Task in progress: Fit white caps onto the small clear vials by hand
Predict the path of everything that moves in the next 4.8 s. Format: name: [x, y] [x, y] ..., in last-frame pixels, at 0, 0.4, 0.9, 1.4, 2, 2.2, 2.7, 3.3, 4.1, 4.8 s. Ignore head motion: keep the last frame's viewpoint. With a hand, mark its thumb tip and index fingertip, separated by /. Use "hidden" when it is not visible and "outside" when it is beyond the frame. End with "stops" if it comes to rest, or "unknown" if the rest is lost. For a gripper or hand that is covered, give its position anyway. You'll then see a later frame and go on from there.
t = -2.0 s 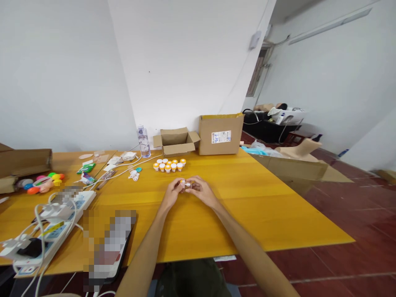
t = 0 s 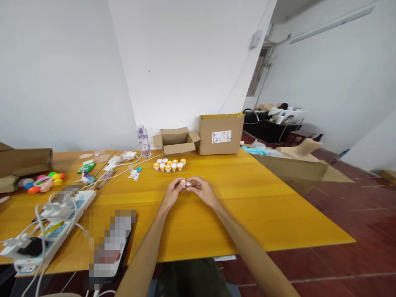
right hand: [186, 189]/[186, 184] [186, 187]/[187, 184] [188, 185]/[187, 186] [187, 185]/[187, 186] [188, 182]/[189, 190] [188, 181]/[192, 191] [186, 187]/[188, 184] stops

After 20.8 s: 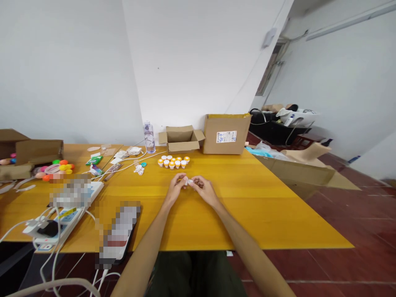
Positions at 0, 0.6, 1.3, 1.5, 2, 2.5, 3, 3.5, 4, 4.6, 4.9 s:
small vial with white and orange cap: [188, 181] [189, 181] [188, 182] [188, 182] [188, 181] [188, 183] [189, 183] [186, 181] [194, 177] [192, 166] [192, 166]
right hand: [189, 183]/[190, 182] [189, 183]/[190, 183] [189, 184]/[190, 183] [189, 184]/[190, 183] [189, 184]/[189, 183] [189, 184]/[190, 183] [189, 184]/[189, 182] [188, 187]/[186, 180] [194, 181]/[190, 174] [190, 173]/[196, 165] [189, 189]/[188, 178]

